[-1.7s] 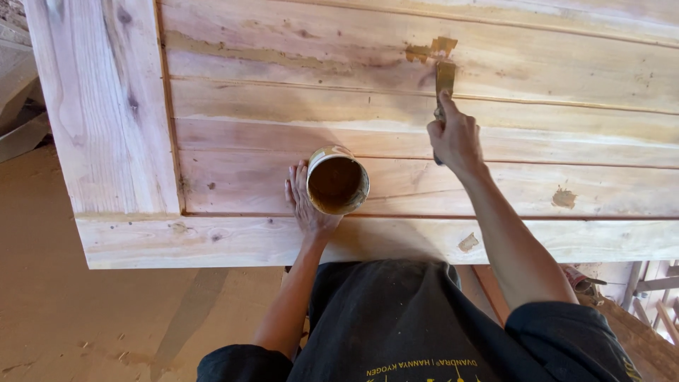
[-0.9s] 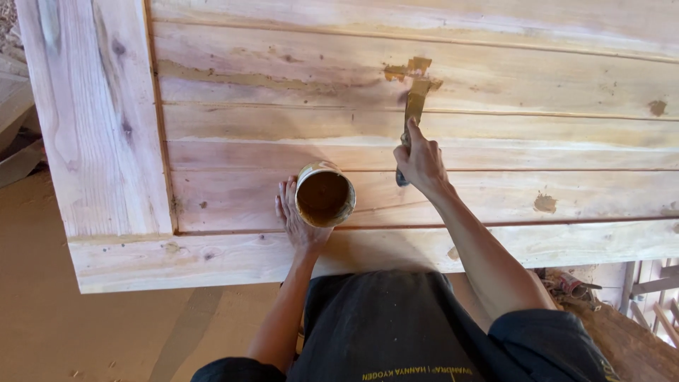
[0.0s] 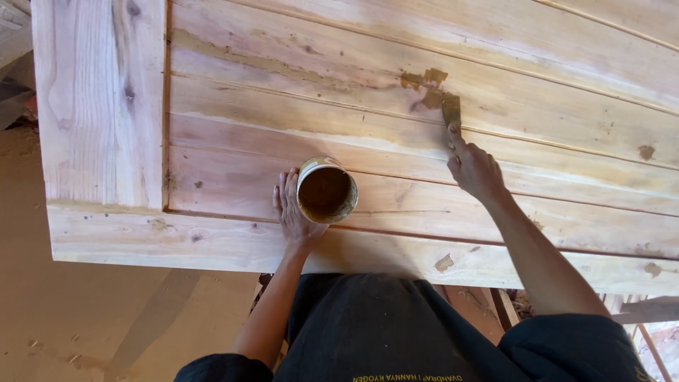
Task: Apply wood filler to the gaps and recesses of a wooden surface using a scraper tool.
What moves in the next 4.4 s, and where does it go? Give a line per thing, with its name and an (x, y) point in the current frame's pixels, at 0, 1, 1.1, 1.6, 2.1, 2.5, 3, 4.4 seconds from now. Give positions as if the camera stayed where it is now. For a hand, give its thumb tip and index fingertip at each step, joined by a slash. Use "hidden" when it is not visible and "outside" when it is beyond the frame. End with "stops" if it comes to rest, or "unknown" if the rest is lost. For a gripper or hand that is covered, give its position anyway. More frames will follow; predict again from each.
metal scraper with dark handle: (453, 129) (412, 131) (405, 139) (403, 128) (411, 135) (411, 130) (345, 214) (353, 223)
right hand: (454, 159)/(448, 129) (394, 145)/(404, 124) (388, 152)/(397, 132) (387, 139)/(397, 119) (398, 149)/(406, 125) (400, 148)/(406, 120) (361, 231)/(363, 219) (350, 222)/(358, 227)

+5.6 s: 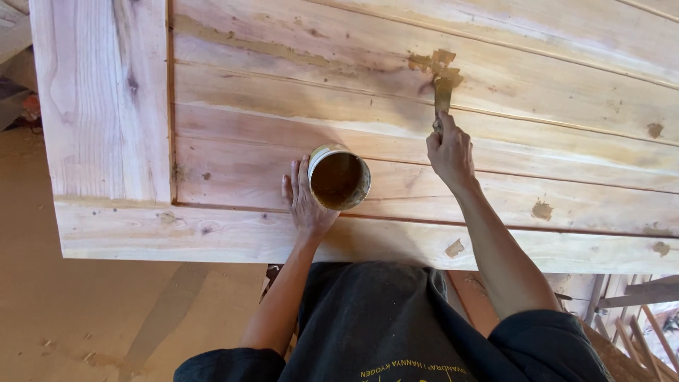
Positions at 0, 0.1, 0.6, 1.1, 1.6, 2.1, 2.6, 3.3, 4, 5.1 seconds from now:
metal scraper with dark handle: (441, 111) (446, 113) (447, 107) (455, 108) (445, 117) (441, 121) (443, 105) (419, 115) (431, 68) (417, 124)
right hand: (436, 135)/(438, 114) (441, 131)/(441, 111) (440, 122)/(441, 101) (446, 115)/(445, 102) (436, 129)/(435, 118) (435, 130)/(433, 118) (437, 122)/(437, 106) (413, 127)/(416, 107) (457, 86)/(439, 72) (409, 138)/(408, 124)

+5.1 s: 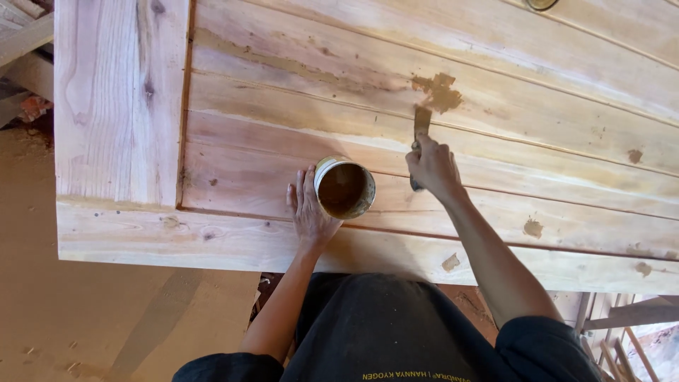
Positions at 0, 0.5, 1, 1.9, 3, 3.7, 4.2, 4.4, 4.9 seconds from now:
metal scraper with dark handle: (419, 141) (415, 142) (430, 129) (458, 123) (440, 155) (425, 144) (431, 125) (422, 117) (402, 142)
right hand: (412, 154)/(410, 141) (404, 161)/(410, 139) (435, 153)/(427, 134) (473, 143)/(463, 129) (439, 170)/(441, 147) (415, 152)/(416, 141) (426, 126)/(425, 122) (411, 120)/(413, 115) (401, 142)/(398, 126)

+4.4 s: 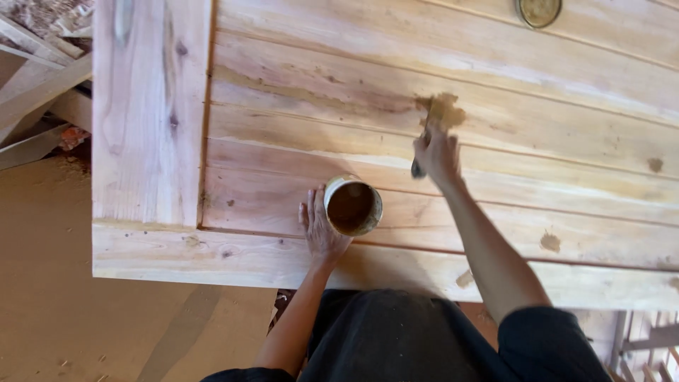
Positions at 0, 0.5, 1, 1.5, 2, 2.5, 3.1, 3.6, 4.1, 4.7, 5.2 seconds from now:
metal scraper with dark handle: (426, 136) (407, 160) (434, 216) (442, 236) (425, 204) (355, 139) (323, 129) (325, 140) (315, 137) (315, 139) (325, 137)
open can of wood filler: (352, 206) (357, 204) (364, 203) (367, 218) (365, 214) (199, 179) (179, 169) (179, 169) (205, 183) (212, 187) (210, 187)
left hand: (354, 223)/(322, 191) (355, 223)/(322, 191) (358, 231)/(326, 191) (372, 267)/(328, 228) (373, 242)/(360, 188) (227, 206)/(181, 152) (212, 196)/(156, 152) (217, 196)/(159, 151) (234, 213)/(192, 166) (242, 213)/(203, 169) (241, 214)/(202, 168)
right hand: (416, 139)/(418, 134) (405, 160)/(402, 145) (436, 217)/(438, 194) (445, 240)/(445, 215) (430, 207)/(433, 182) (350, 161)/(354, 133) (314, 155)/(320, 126) (316, 152)/(326, 128) (304, 147)/(315, 124) (305, 156)/(313, 130) (322, 159)/(321, 134)

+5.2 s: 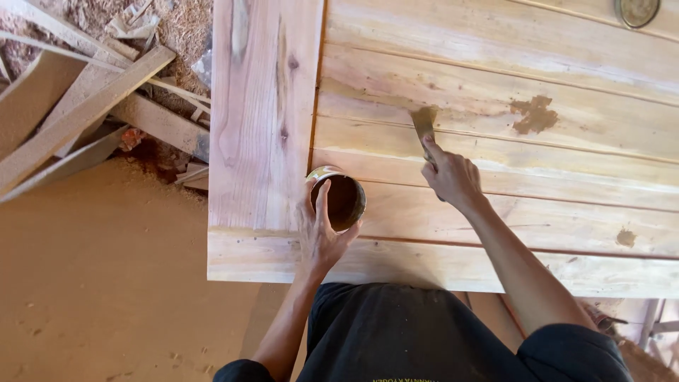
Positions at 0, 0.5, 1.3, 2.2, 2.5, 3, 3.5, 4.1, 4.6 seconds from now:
metal scraper with dark handle: (429, 144) (439, 216) (364, 223) (366, 214) (369, 218) (379, 224) (412, 225) (391, 216) (378, 235)
open can of wood filler: (336, 198) (349, 213) (360, 204) (365, 200) (364, 202) (364, 203) (365, 203) (369, 208) (369, 216)
left hand: (359, 222)/(330, 181) (373, 235)/(345, 196) (373, 222)/(328, 193) (377, 221)/(331, 192) (377, 222)/(330, 194) (375, 218)/(330, 194) (374, 220)/(331, 195) (372, 222)/(340, 193) (370, 230)/(349, 197)
right hand: (427, 166)/(422, 140) (435, 227)/(442, 196) (374, 237)/(384, 232) (375, 224)/(373, 213) (384, 230)/(384, 221) (390, 241)/(387, 225) (427, 224)/(404, 218) (399, 229)/(405, 214) (382, 232)/(396, 236)

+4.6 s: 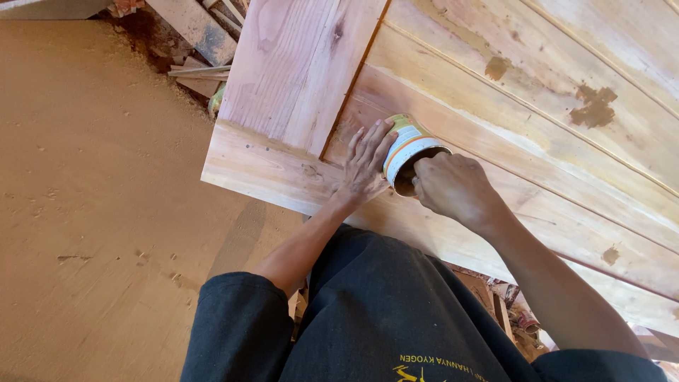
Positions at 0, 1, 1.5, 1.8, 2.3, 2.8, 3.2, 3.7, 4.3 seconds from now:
metal scraper with dark handle: (416, 180) (448, 194) (436, 197) (430, 192) (450, 174) (358, 64) (362, 64) (365, 57) (366, 56)
left hand: (405, 174)/(395, 131) (401, 171)/(378, 125) (403, 171)/(381, 123) (405, 171)/(381, 121) (400, 175)/(373, 124) (399, 182)/(374, 131) (396, 191)/(380, 133) (399, 186)/(381, 134) (401, 183)/(382, 135)
right hand: (424, 177)/(434, 186) (469, 193)/(451, 191) (451, 194)/(435, 191) (449, 190)/(429, 188) (471, 177)/(452, 169) (379, 87)/(363, 64) (383, 89)/(372, 68) (385, 79)/(371, 60) (390, 82)/(376, 61)

